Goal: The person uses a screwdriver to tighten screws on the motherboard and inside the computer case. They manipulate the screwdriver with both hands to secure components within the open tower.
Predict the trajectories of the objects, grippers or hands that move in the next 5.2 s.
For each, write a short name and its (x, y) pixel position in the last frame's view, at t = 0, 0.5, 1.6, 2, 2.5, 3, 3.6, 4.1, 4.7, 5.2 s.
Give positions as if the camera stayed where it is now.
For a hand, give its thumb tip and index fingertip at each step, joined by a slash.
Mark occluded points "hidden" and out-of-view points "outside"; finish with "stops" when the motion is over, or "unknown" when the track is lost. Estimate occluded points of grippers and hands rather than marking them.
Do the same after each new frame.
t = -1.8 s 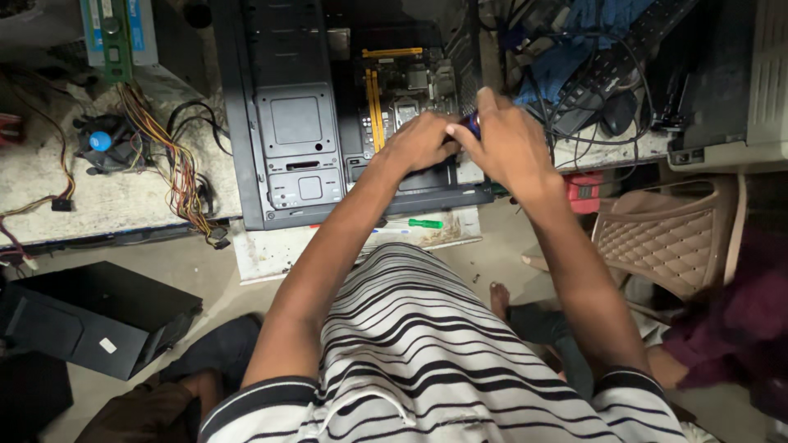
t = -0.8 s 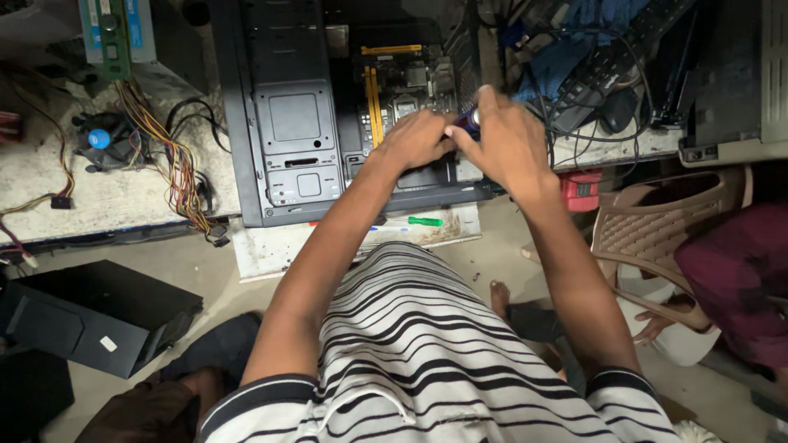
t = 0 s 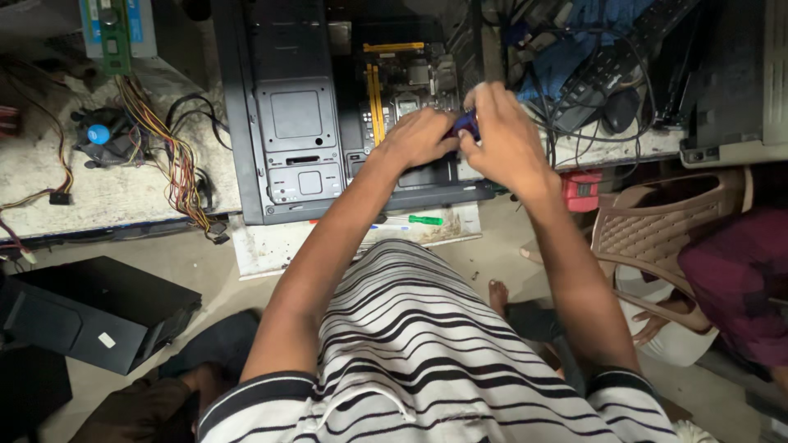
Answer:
right hand: (463, 135)/(474, 104) (466, 136)/(473, 101) (451, 134)/(478, 103) (455, 133)/(478, 94) (452, 129)/(479, 99) (449, 128)/(482, 109) (457, 133)/(472, 113) (460, 136)/(468, 108) stops

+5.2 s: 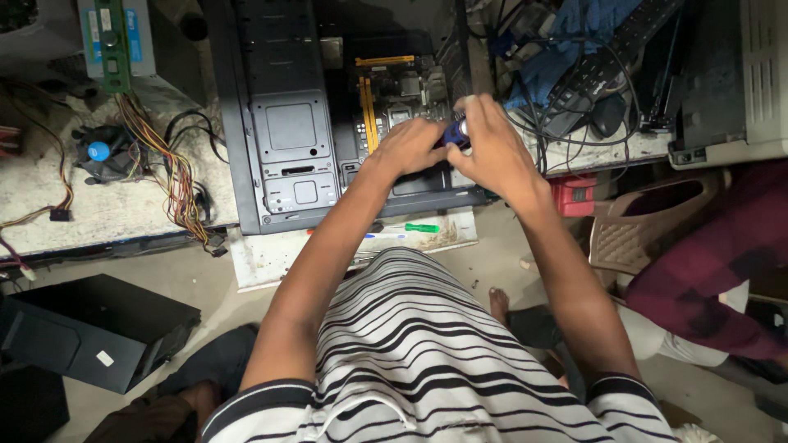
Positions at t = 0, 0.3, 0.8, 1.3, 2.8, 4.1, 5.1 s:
blue and red screwdriver: (452, 134) (453, 132) (452, 133) (453, 130) (441, 119) (470, 124) (466, 134)
left hand: (443, 152)/(440, 139) (445, 150)/(443, 137) (421, 145)/(433, 120) (411, 143)/(419, 123) (250, 260)/(252, 257) (283, 271)/(278, 270) (253, 243)/(249, 244)
right hand: (452, 147)/(460, 106) (445, 130)/(465, 112) (450, 131)/(472, 114) (457, 125)/(479, 108) (477, 129)/(486, 130) (505, 146)/(510, 146) (498, 158)/(503, 157)

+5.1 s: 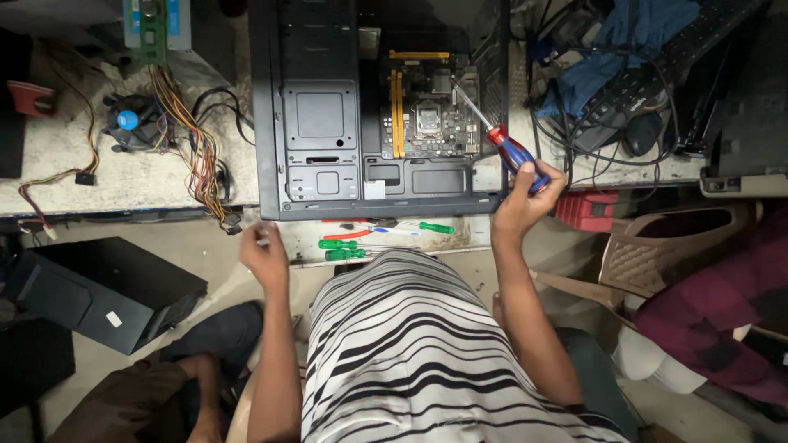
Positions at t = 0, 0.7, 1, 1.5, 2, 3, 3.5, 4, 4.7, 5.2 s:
blue and red screwdriver: (499, 138) (499, 140) (497, 148) (497, 172) (524, 122) (451, 75) (422, 77) (415, 78) (412, 73) (401, 60)
open computer case with motherboard: (379, 96) (381, 98) (382, 104) (383, 129) (384, 134) stops
left hand: (270, 225)/(266, 226) (290, 177)/(261, 145) (295, 192)/(260, 161) (298, 220)/(263, 194) (296, 223)/(261, 199) stops
right hand: (530, 166)/(535, 165) (531, 169)/(535, 169) (528, 175)/(533, 174) (531, 197)/(536, 198) (556, 137)/(574, 138) (468, 52)/(487, 41) (433, 65)/(451, 50) (421, 66)/(439, 55) (412, 64)/(431, 59) (386, 62)/(409, 18)

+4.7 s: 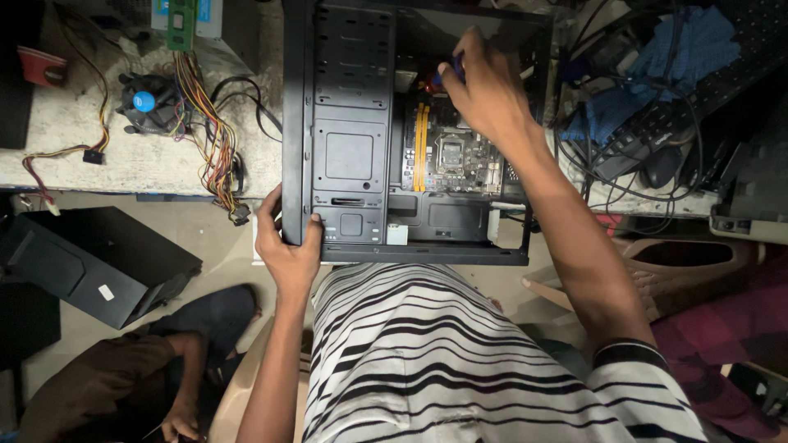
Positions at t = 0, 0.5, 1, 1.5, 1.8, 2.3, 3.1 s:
blue and red screwdriver: (443, 75) (434, 61) (431, 62) (424, 62) (429, 56) (445, 28) (344, 19)
right hand: (445, 67)/(464, 64) (419, 61)/(447, 21) (419, 56)/(444, 21) (422, 63)/(433, 35) (414, 59)/(437, 12) (459, 5)/(477, 2) (356, 1)/outside

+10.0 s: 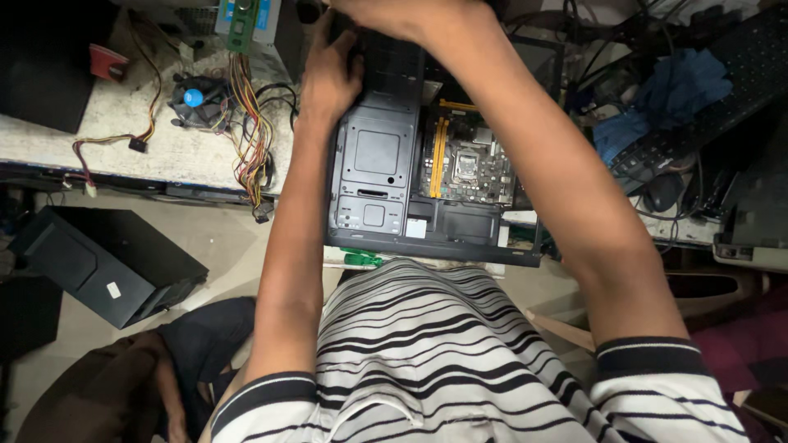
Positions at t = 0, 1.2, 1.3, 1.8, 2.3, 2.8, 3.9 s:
blue and red screwdriver: hidden hidden (480, 26) (497, 126) (485, 146) (480, 168) (397, 192)
left hand: (356, 59)/(354, 31) (353, 54)/(351, 43) (352, 53)/(350, 40) (378, 127)/(377, 99) (394, 144)/(397, 131) (392, 169)/(395, 160) (397, 203)/(372, 201)

